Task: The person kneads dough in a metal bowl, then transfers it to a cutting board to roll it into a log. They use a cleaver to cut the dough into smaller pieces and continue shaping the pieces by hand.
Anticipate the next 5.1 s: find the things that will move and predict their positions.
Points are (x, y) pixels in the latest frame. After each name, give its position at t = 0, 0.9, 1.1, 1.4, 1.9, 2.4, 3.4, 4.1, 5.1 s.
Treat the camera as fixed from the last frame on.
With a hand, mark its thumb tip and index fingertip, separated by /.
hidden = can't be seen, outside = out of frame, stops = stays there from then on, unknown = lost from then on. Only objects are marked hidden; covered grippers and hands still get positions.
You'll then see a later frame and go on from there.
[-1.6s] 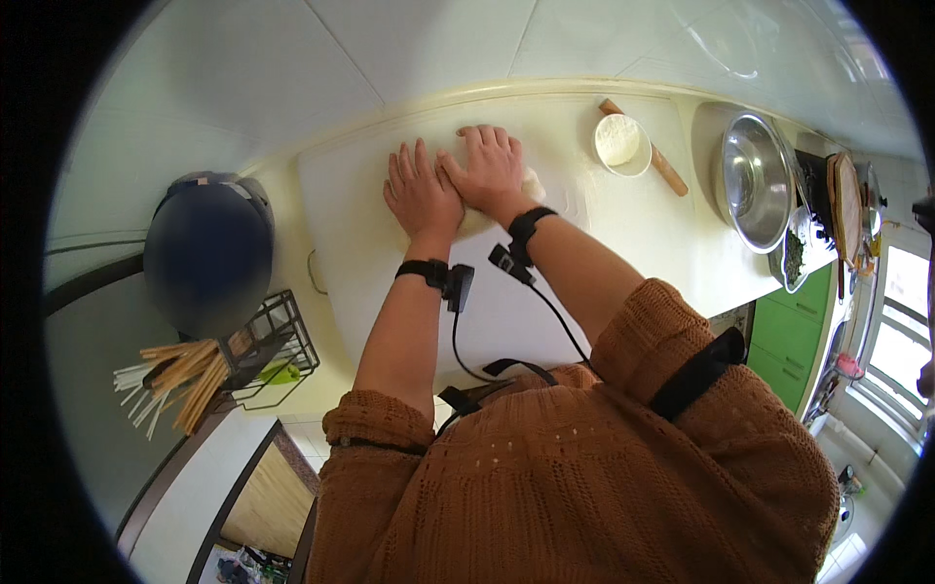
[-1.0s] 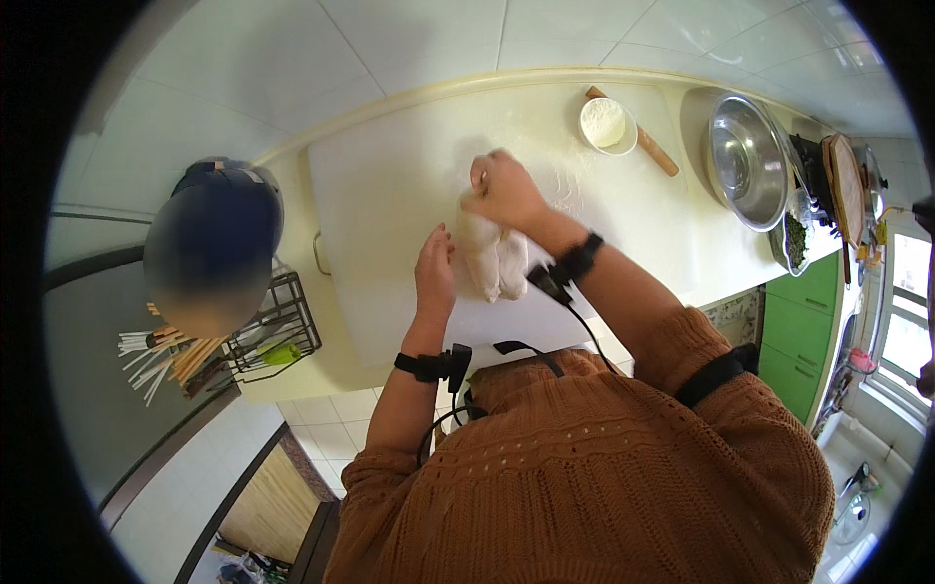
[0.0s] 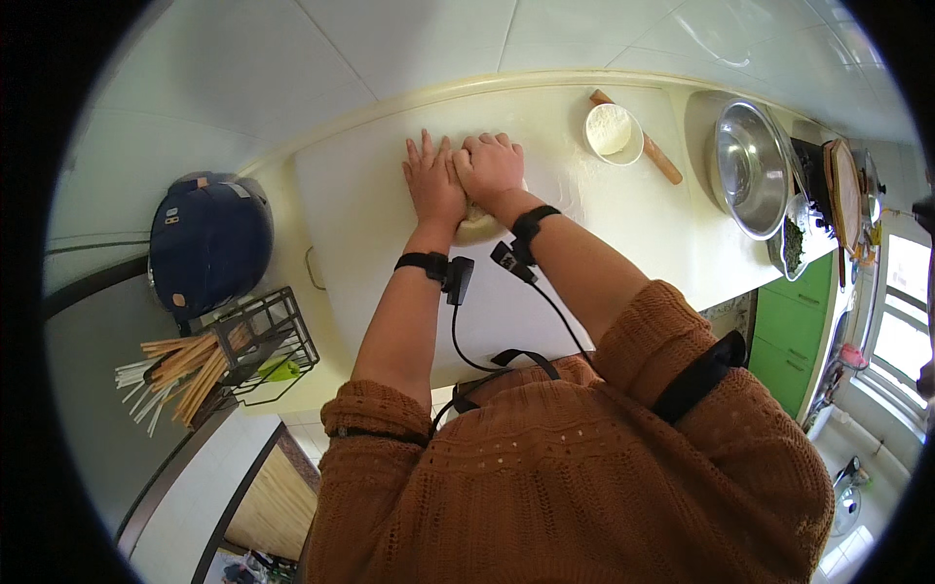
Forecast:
white dough: (476, 207) (475, 188) (471, 182) (487, 242) (470, 187) (481, 204) (509, 250) (506, 265) (484, 211)
left hand: (455, 153)/(443, 138) (446, 142)/(445, 145) (438, 128)/(438, 129) (488, 261)/(480, 230) (447, 148)/(448, 150) (470, 232)/(463, 183) (502, 246)/(501, 216) (480, 229)/(490, 231) (449, 145)/(469, 153)
right hand: (459, 153)/(470, 152) (458, 141)/(467, 142) (456, 133)/(466, 141) (486, 258)/(492, 239) (455, 144)/(464, 149) (505, 168)/(502, 162) (506, 238)/(508, 226) (512, 233)/(505, 241) (478, 158)/(484, 173)

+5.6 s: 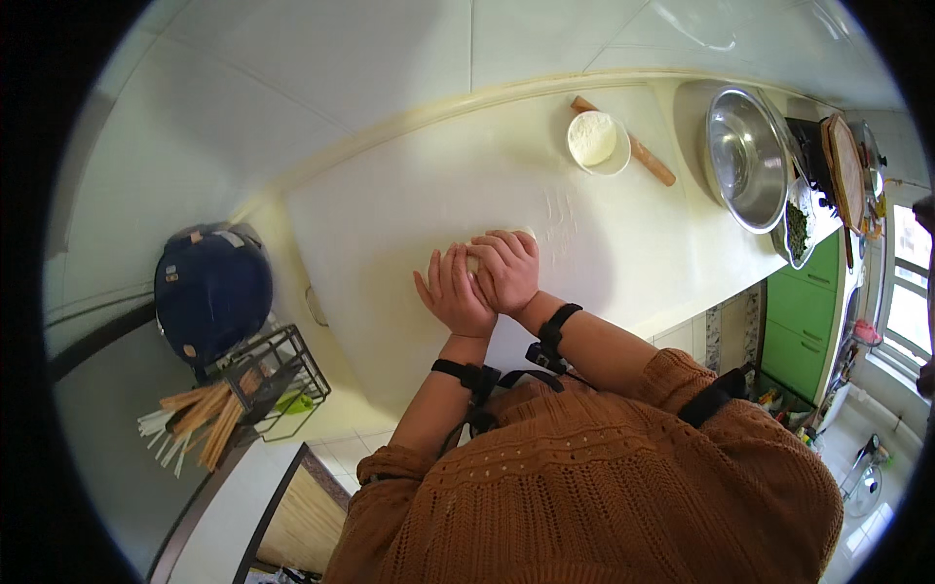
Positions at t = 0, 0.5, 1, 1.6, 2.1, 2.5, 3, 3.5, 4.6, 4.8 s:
white dough: (486, 263) (474, 216) (461, 223) (485, 286) (486, 266) (501, 305) (470, 268) (462, 247) (452, 221) (493, 255)
left hand: (476, 269)/(460, 247) (437, 165)/(431, 174) (467, 245)/(444, 225) (464, 270)/(441, 247) (454, 209)/(438, 196) (491, 293)/(492, 287) (437, 223)/(437, 215) (415, 190)/(437, 205) (422, 176)/(414, 172) (448, 237)/(436, 220)
right hand: (473, 265)/(473, 248) (450, 159)/(455, 158) (445, 212)/(471, 179) (463, 261)/(471, 224) (457, 213)/(460, 210) (507, 287)/(508, 279) (451, 221)/(455, 212) (444, 201)/(450, 210) (434, 193)/(446, 191) (461, 241)/(469, 231)

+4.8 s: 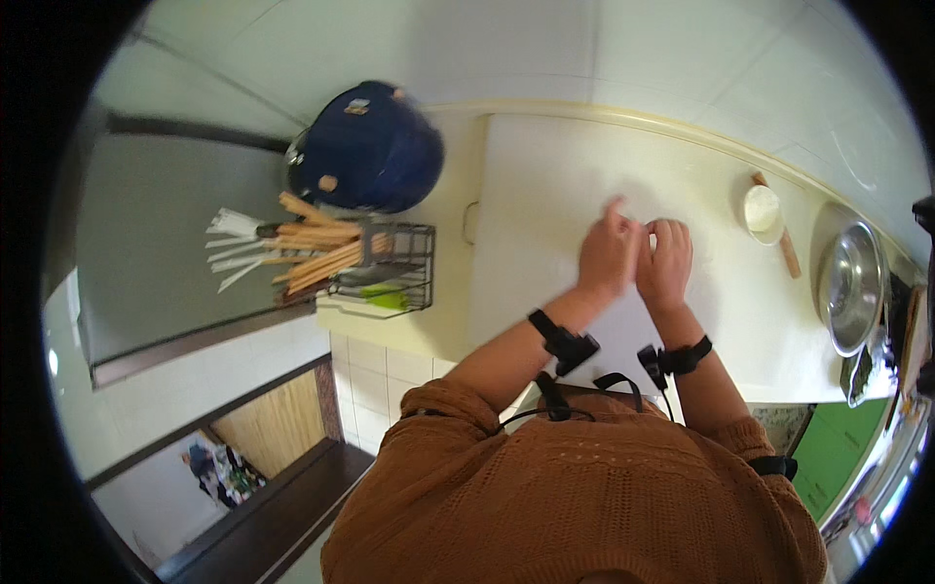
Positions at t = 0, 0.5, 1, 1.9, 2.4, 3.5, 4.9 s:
white dough: (638, 266) (636, 271) (635, 261) (635, 269) (635, 269) (611, 286) (628, 287)
cleaver with wooden handle: hidden (303, 291) (303, 291) (262, 317) (494, 120) (664, 301) (634, 292)
left hand: (632, 224)/(620, 208) (638, 275)/(625, 232) (597, 220)/(624, 210) (238, 314)/(235, 307) (307, 286)/(320, 291) (594, 316)/(597, 260) (605, 326)/(613, 253)
right hand: (640, 233)/(646, 230) (616, 264)/(626, 232) (629, 283)/(621, 248) (723, 297)/(723, 292) (557, 388)/(566, 303) (663, 365)/(671, 364) (630, 369)/(639, 359)

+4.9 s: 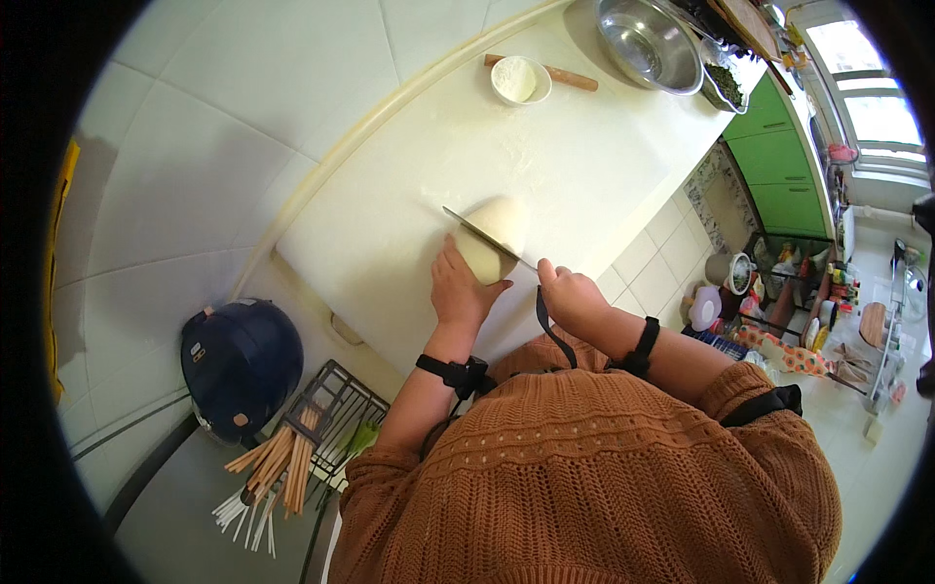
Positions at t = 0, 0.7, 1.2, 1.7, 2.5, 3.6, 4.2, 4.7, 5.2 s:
white dough: (486, 241) (465, 273) (448, 291) stops
white dough piece: hidden (502, 223) (502, 223) (502, 223) (502, 223) (502, 223) (487, 241) (645, 42) (632, 52)
cleaver with wooden handle: (492, 241) (488, 231) (547, 160) (539, 163) stops
left hand: (503, 283)/(449, 235) (481, 287)/(437, 250) (470, 310)/(414, 265) (465, 307)/(411, 268) (462, 317)/(399, 281) (460, 315)/(399, 278) (462, 309)/(404, 275) (460, 315)/(398, 279) (453, 316)/(391, 280)
right hand: (552, 289)/(550, 277) (538, 268)/(539, 259) (567, 195)/(571, 166) (529, 105)/(525, 92) (621, 30)/(616, 31) (637, 56)/(638, 52) (508, 266)/(462, 251) (634, 48)/(662, 38) (644, 61)/(643, 53)

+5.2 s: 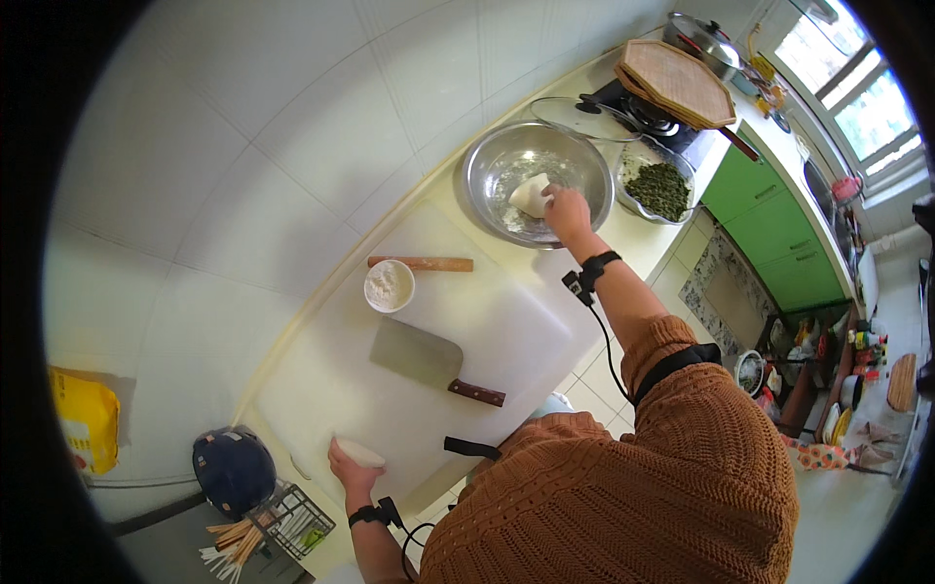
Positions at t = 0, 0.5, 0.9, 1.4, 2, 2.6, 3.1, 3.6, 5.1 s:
glass pot lid with black knob: (581, 118) (581, 118) (577, 119) (570, 122) (681, 144) (826, 215) (794, 166) (780, 150) (924, 240)
left hand: (383, 468)/(332, 438) (370, 458)/(314, 441) (411, 456)/(394, 450) (506, 438)/(494, 436) (507, 384)/(503, 382) (589, 232)/(582, 219) (670, 195)/(660, 194) (688, 188)/(679, 190) (796, 179)/(792, 180)
right hand: (545, 202)/(547, 191) (579, 222)/(580, 181) (578, 101)/(592, 98) (569, 111)/(582, 110) (691, 126)/(686, 127) (831, 208)/(835, 220) (791, 159)/(795, 166) (777, 143)/(782, 150) (912, 248)/(920, 244)

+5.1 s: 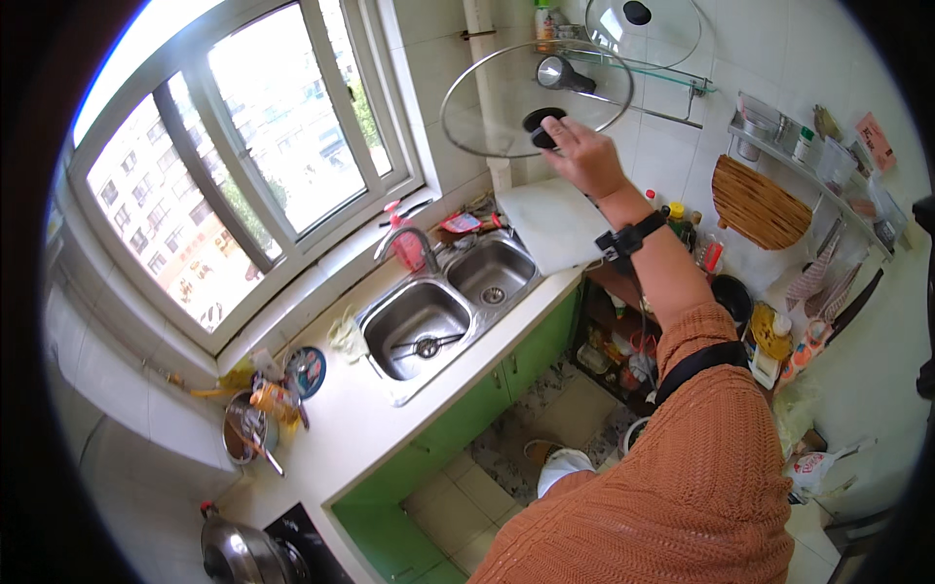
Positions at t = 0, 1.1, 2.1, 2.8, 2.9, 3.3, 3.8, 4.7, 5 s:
glass pot lid with black knob: (538, 102) (627, 85) (632, 89) hidden hidden hidden hidden hidden hidden
left hand: (409, 505)/(410, 505) (424, 389)/(427, 396) (415, 450)/(423, 456) outside outside (706, 580)/(705, 582) outside outside unknown
right hand: (549, 152)/(545, 119) (622, 108)/(621, 90) (623, 110)/(627, 88) (471, 478)/(455, 477) (472, 535)/(458, 536) outside outside outside outside

